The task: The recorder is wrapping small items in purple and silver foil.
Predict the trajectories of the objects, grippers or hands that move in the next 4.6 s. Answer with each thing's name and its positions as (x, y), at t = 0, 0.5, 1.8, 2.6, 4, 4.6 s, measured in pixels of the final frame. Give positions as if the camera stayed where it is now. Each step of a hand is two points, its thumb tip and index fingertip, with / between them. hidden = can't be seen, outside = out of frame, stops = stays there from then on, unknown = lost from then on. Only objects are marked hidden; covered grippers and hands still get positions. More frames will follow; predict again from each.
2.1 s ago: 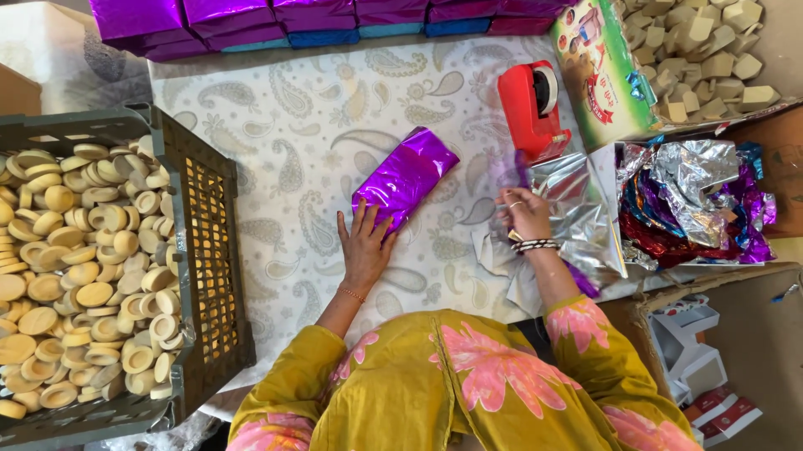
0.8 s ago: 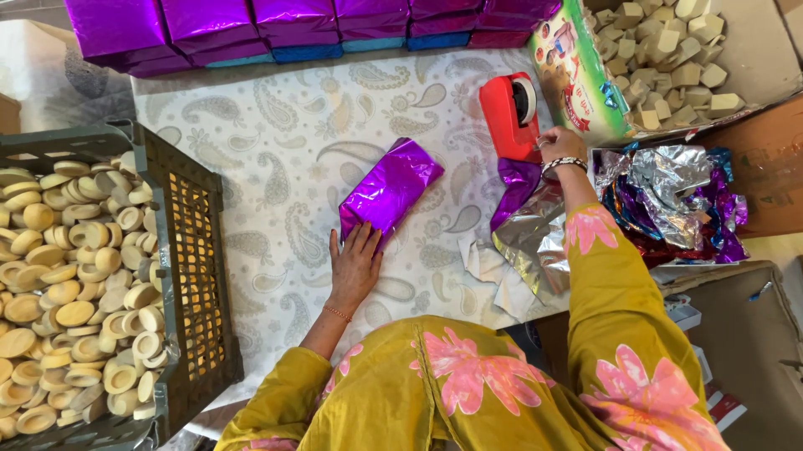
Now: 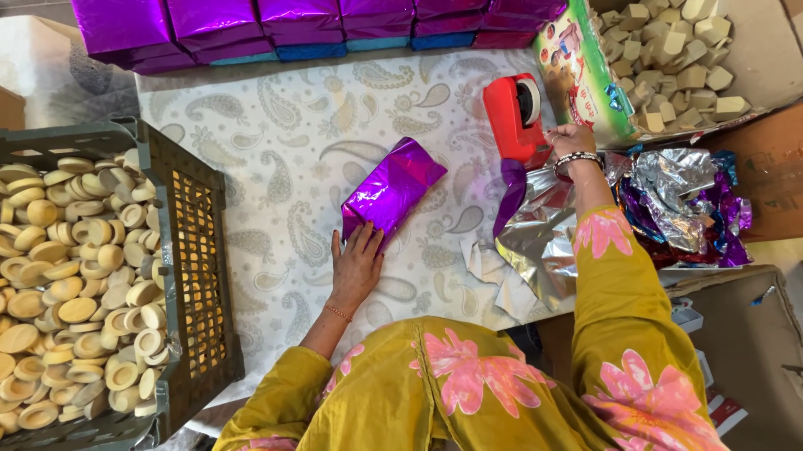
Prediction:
right hand: (547, 133)/(547, 134) (546, 148)/(551, 141) (545, 154)/(545, 157) (540, 157)/(539, 160) (389, 227)/(394, 233) (400, 234)/(400, 239)

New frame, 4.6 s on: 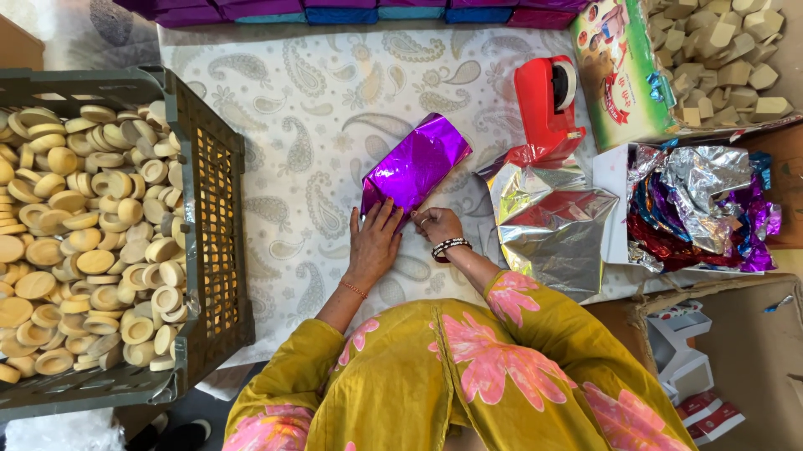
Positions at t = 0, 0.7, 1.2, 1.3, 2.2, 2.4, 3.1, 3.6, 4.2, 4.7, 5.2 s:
box wrapped in purple foil: (415, 167) (413, 180) (408, 181) (409, 183) (427, 176) (424, 193) (416, 187) (413, 184) (414, 181) (413, 183) (420, 181)
left hand: (399, 235)/(399, 208) (391, 200)/(373, 171) (396, 192)/(378, 171) (397, 192)/(380, 173) (392, 184)/(390, 154) (388, 202)/(393, 177) (395, 205)/(376, 184) (397, 208)/(395, 190) (395, 207)/(396, 188) (396, 207)/(394, 189) (430, 214)/(423, 194)
right hand: (417, 217)/(416, 222) (435, 212)/(432, 221) (433, 192)/(434, 188) (432, 194)/(434, 189) (452, 179)/(459, 157) (443, 202)/(450, 181) (451, 207)/(454, 185) (443, 204)/(438, 189) (444, 203)/(458, 181) (448, 194)/(448, 188) (446, 196)/(445, 189)

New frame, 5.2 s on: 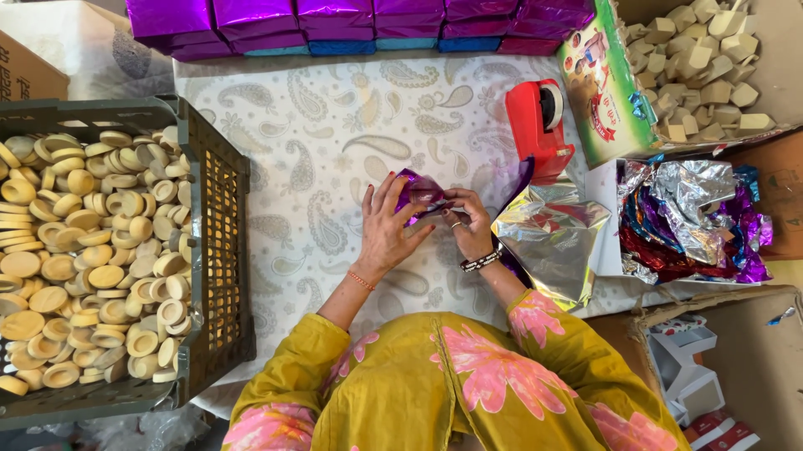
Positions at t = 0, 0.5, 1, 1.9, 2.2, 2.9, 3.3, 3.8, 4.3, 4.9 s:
left hand: (430, 227)/(422, 208) (432, 222)/(429, 213) (429, 226)/(422, 214) (384, 229)/(369, 190) (396, 220)/(390, 205) (403, 204)/(403, 187) (401, 200)/(401, 188) (400, 209)/(400, 185) (396, 211)/(405, 200) (392, 207)/(396, 199)
right hand: (445, 211)/(445, 204) (444, 204)/(441, 197) (436, 206)/(441, 199) (434, 205)/(443, 188) (435, 204)/(442, 184) (431, 202)/(427, 193) (424, 208)/(426, 187) (425, 201)/(426, 191) (436, 205)/(426, 198) (431, 204)/(424, 201)

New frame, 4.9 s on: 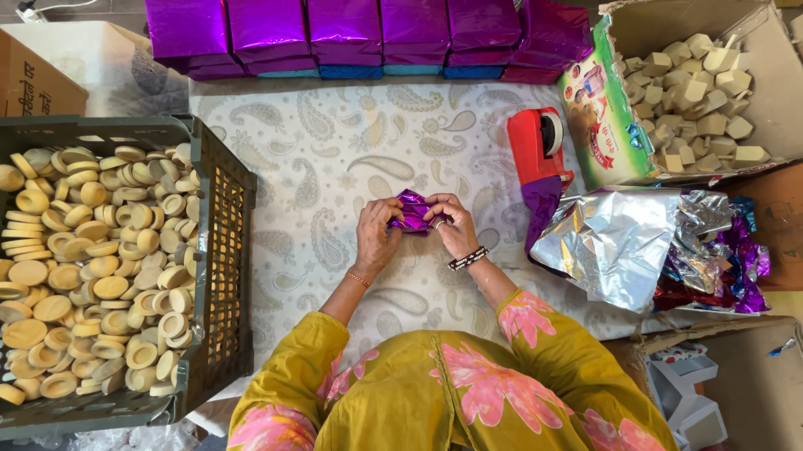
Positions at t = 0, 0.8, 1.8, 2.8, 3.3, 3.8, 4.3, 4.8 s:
left hand: (395, 225)/(399, 217) (397, 230)/(375, 209) (401, 224)/(398, 212) (399, 223)/(405, 217) (399, 226)/(403, 216) (405, 219)/(405, 204) (406, 221)/(405, 203) (403, 223)/(406, 216)
right hand: (433, 223)/(426, 219) (431, 223)/(440, 196) (428, 219)/(434, 209) (427, 225)/(429, 216) (427, 217)/(429, 207) (423, 220)/(426, 207) (430, 217)/(428, 211) (432, 223)/(429, 217)

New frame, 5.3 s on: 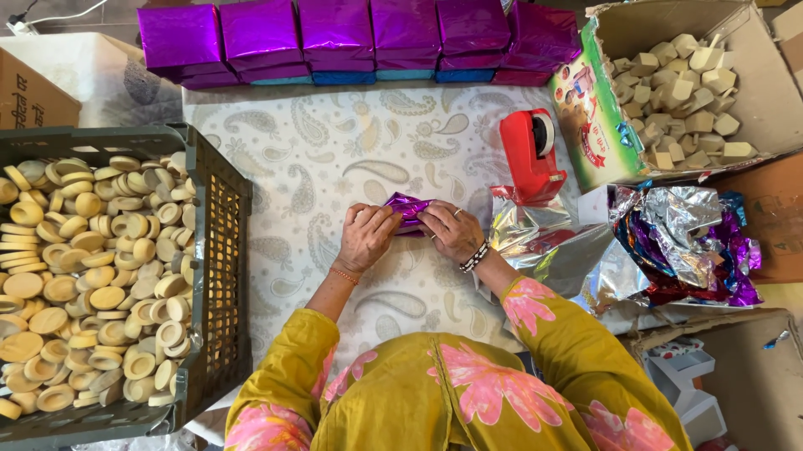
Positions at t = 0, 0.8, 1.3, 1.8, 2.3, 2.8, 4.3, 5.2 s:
loose silver and purple foil sheet: (556, 248) (556, 248) (556, 248) (556, 248) (602, 243) (594, 245) (555, 250) (555, 250)
right hand: (428, 226)/(420, 213) (444, 212)/(442, 195) (421, 222)/(411, 203) (427, 222)/(412, 206) (492, 219)/(501, 199) (520, 205)/(523, 201) (560, 168)/(560, 163) (568, 181)/(567, 182)

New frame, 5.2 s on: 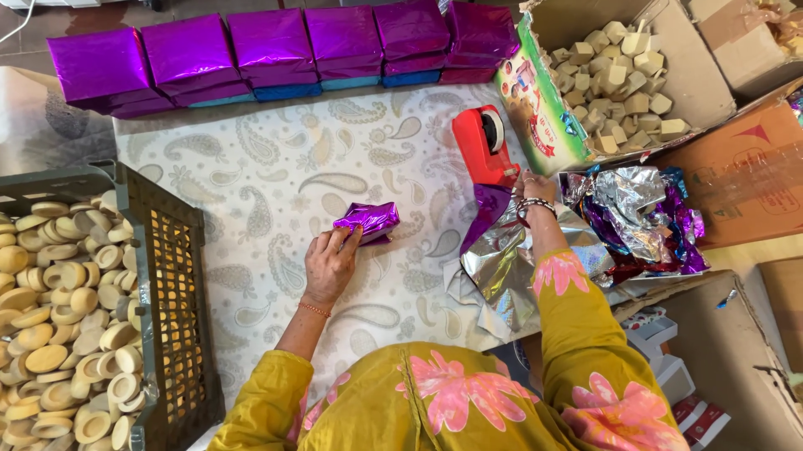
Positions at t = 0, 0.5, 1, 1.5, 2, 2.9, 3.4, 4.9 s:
left hand: (353, 241)/(359, 227) (353, 238)/(358, 223) (352, 240)/(357, 224) (352, 245)/(356, 226) (353, 248)/(356, 227) (352, 251)/(356, 231) (352, 245)/(352, 227) (344, 248)/(348, 240)
right hand: (522, 176)/(520, 176) (511, 177)/(512, 180) (512, 183)/(514, 186) (444, 196)/(441, 198) (371, 222)/(371, 228) (375, 228)/(386, 241) (399, 250)/(400, 256) (394, 240)/(398, 239)

